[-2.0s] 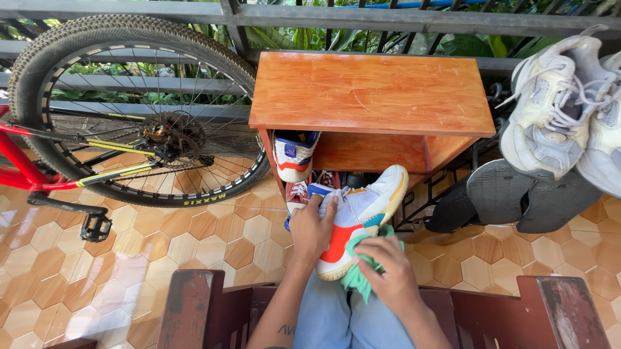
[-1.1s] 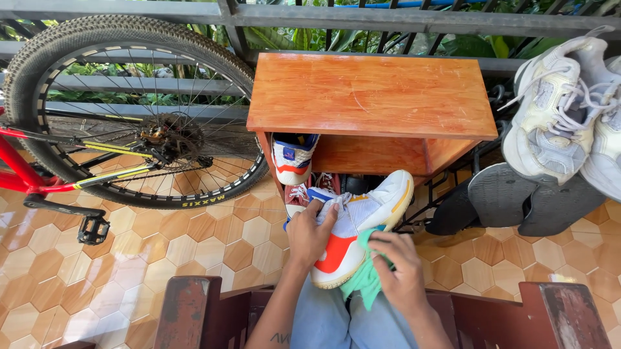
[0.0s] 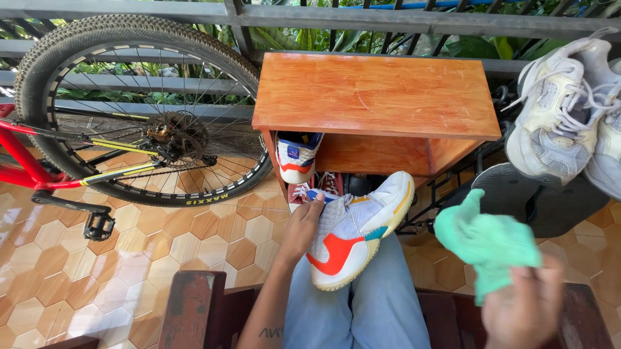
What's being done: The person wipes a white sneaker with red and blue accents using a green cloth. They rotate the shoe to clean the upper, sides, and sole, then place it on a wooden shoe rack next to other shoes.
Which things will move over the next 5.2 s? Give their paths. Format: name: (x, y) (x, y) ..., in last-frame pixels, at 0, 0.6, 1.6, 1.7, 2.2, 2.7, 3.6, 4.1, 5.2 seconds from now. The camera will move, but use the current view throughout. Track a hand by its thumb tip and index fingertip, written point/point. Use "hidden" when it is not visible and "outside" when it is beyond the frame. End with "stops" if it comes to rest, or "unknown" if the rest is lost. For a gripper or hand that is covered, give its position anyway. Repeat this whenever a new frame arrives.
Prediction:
white sneaker with red and blue accents: (355, 227) (347, 225) (357, 227) (358, 233) (354, 242) (357, 236) (361, 237) (362, 237) (356, 238)
green cloth: (487, 244) (380, 235) (431, 242) (465, 243) (408, 253) (401, 243) (402, 262) stops
left hand: (320, 193)/(326, 207) (327, 225)/(323, 217) (344, 201)/(328, 224) (345, 204)/(330, 227) (343, 211)/(331, 229) (366, 235)/(359, 214) (365, 234)/(357, 213) (364, 237)/(357, 215) (363, 286)/(335, 215)
right hand: (521, 268)/(524, 261) (363, 242)/(360, 241) (477, 253)/(463, 234) (527, 267)/(506, 222) (403, 267)/(401, 253) (388, 245)/(392, 235) (402, 238)/(398, 231) (406, 234)/(407, 221) (407, 236)/(404, 230)

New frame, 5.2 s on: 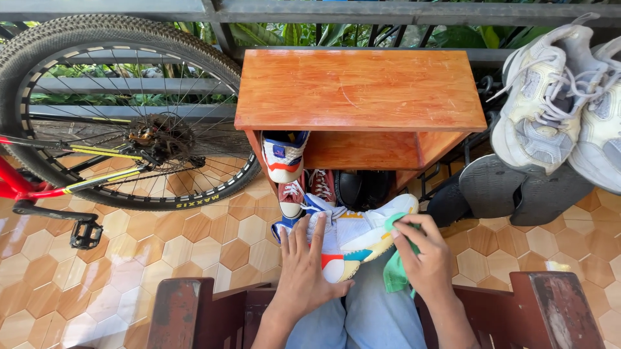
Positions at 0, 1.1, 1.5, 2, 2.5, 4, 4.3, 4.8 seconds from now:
green cloth: (396, 258) (400, 257) (394, 256) (404, 246) (404, 243) (396, 245) (396, 248) (387, 244)
right hand: (395, 232)/(392, 225) (398, 236)/(399, 230) (386, 245)/(385, 234) (412, 207)/(407, 202) (415, 210)/(412, 201) (390, 230)/(387, 226) (391, 230)/(388, 224) (379, 239)/(376, 235)

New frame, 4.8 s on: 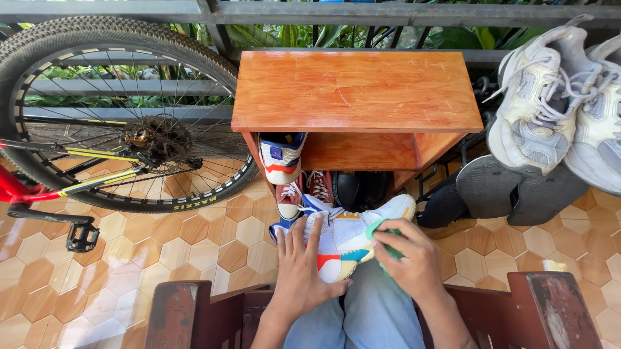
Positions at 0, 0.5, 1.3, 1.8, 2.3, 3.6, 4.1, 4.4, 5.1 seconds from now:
white sneaker with red and blue accents: (343, 236) (343, 236) (342, 240) (338, 210) (343, 207) (346, 210) (336, 226) (332, 224) (344, 246)
green cloth: (384, 244) (388, 242) (386, 243) (399, 248) (385, 260) (380, 257) (416, 255) (387, 247) (398, 255)
left hand: (354, 282)/(320, 214) (353, 282)/(319, 214) (315, 208)/(304, 231) (321, 225)/(318, 230) (333, 255)/(328, 246) (304, 229)/(309, 222) (283, 209)/(293, 207) (282, 227)/(289, 208) (311, 211)/(321, 201)
right hand: (376, 240)/(373, 236) (373, 247)/(372, 239) (379, 242)/(377, 236) (416, 224)/(414, 223) (395, 228)/(397, 201) (378, 233)/(400, 204) (364, 269)/(389, 225) (363, 283)/(376, 245) (367, 272)/(378, 273)

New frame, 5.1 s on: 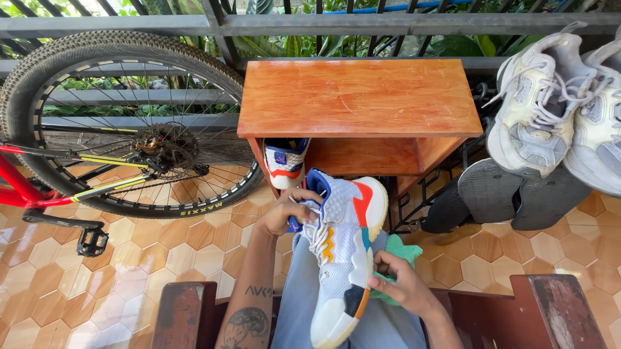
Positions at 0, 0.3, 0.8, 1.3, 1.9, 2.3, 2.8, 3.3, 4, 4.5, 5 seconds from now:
white sneaker with red and blue accents: (344, 250) (346, 246) (355, 235) (351, 228) (349, 225) (350, 219) (352, 212) (350, 214) stops
green cloth: (398, 260) (398, 261) (400, 269) (396, 268) (396, 268) (419, 273) (385, 263) (373, 265) (380, 262) (394, 261) (403, 259)
left hand: (313, 216)/(323, 207) (322, 211)/(337, 203) (353, 199)/(366, 197) (340, 201)/(330, 165) (335, 268)/(332, 213) (325, 263)/(333, 222) (325, 257)/(329, 222) (329, 266)/(328, 223) stops
right hand: (367, 276)/(379, 277) (355, 289)/(374, 286) (349, 279)/(379, 288) (350, 269)/(360, 280) (348, 274)/(350, 270) (441, 272)/(430, 236) (336, 268)/(338, 251) (365, 243)/(367, 236) (375, 244)/(374, 238) (396, 226)/(401, 215) (403, 221)/(407, 217)

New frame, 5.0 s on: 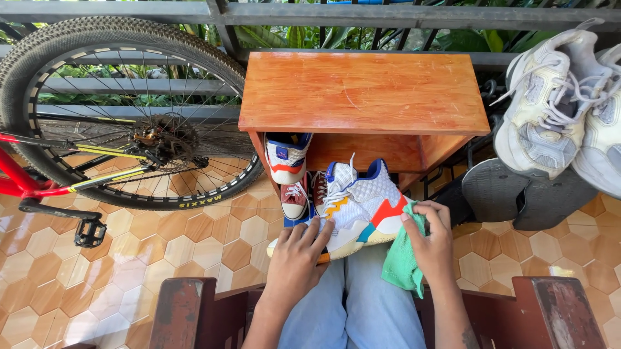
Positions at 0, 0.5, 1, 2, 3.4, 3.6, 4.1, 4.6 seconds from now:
green cloth: (404, 256) (415, 254) (414, 256) (419, 258) (413, 261) (412, 261) (403, 252) (404, 247)
left hand: (328, 262)/(332, 221) (318, 261)/(327, 221) (320, 262)/(331, 223) (316, 263)/(333, 224) (315, 245)/(310, 215) (270, 224)/(288, 220) (280, 235)/(289, 227) (305, 248)/(308, 228)
right hand: (406, 218)/(409, 213) (436, 218)/(432, 216) (419, 219)/(412, 211) (425, 226)/(427, 232) (416, 219)/(407, 206) (416, 218)/(407, 205) (418, 200)/(413, 192) (429, 183)/(431, 181)

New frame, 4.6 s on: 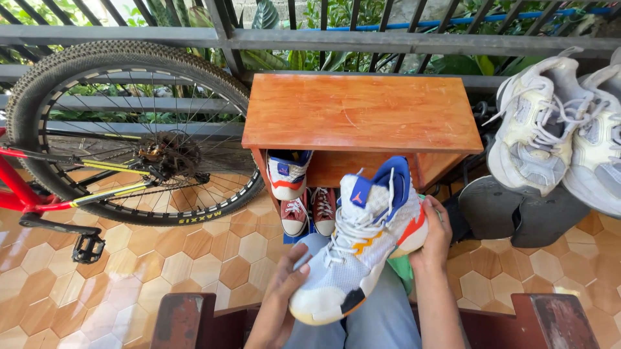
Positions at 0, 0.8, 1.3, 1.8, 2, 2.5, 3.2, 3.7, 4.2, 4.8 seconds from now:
white sneaker with red and blue accents: (359, 240) (344, 258) (346, 255) (345, 249) (345, 250) (344, 246) (342, 235) (315, 231) (330, 235) (329, 262)
green cloth: (404, 266) (398, 246) (416, 241) (373, 285) (378, 265) (373, 274) (380, 272) (388, 264) (385, 291) (395, 292)
left hand: (307, 266)/(309, 247) (331, 282)/(332, 257) (328, 280)/(337, 253) (330, 263)/(343, 243) (330, 263)/(347, 246) (339, 262)/(342, 242) (344, 257)/(330, 230) (321, 258)/(289, 243) (341, 293)/(314, 270) (368, 297)/(359, 248)
right hand: (427, 203)/(429, 200) (406, 231)/(409, 214) (428, 228)/(433, 217) (366, 323)/(358, 306) (371, 282)/(366, 272) (367, 291)/(361, 284) (374, 301)/(366, 298) (346, 312)/(374, 246) (408, 252)/(392, 228) (406, 237)/(382, 237)

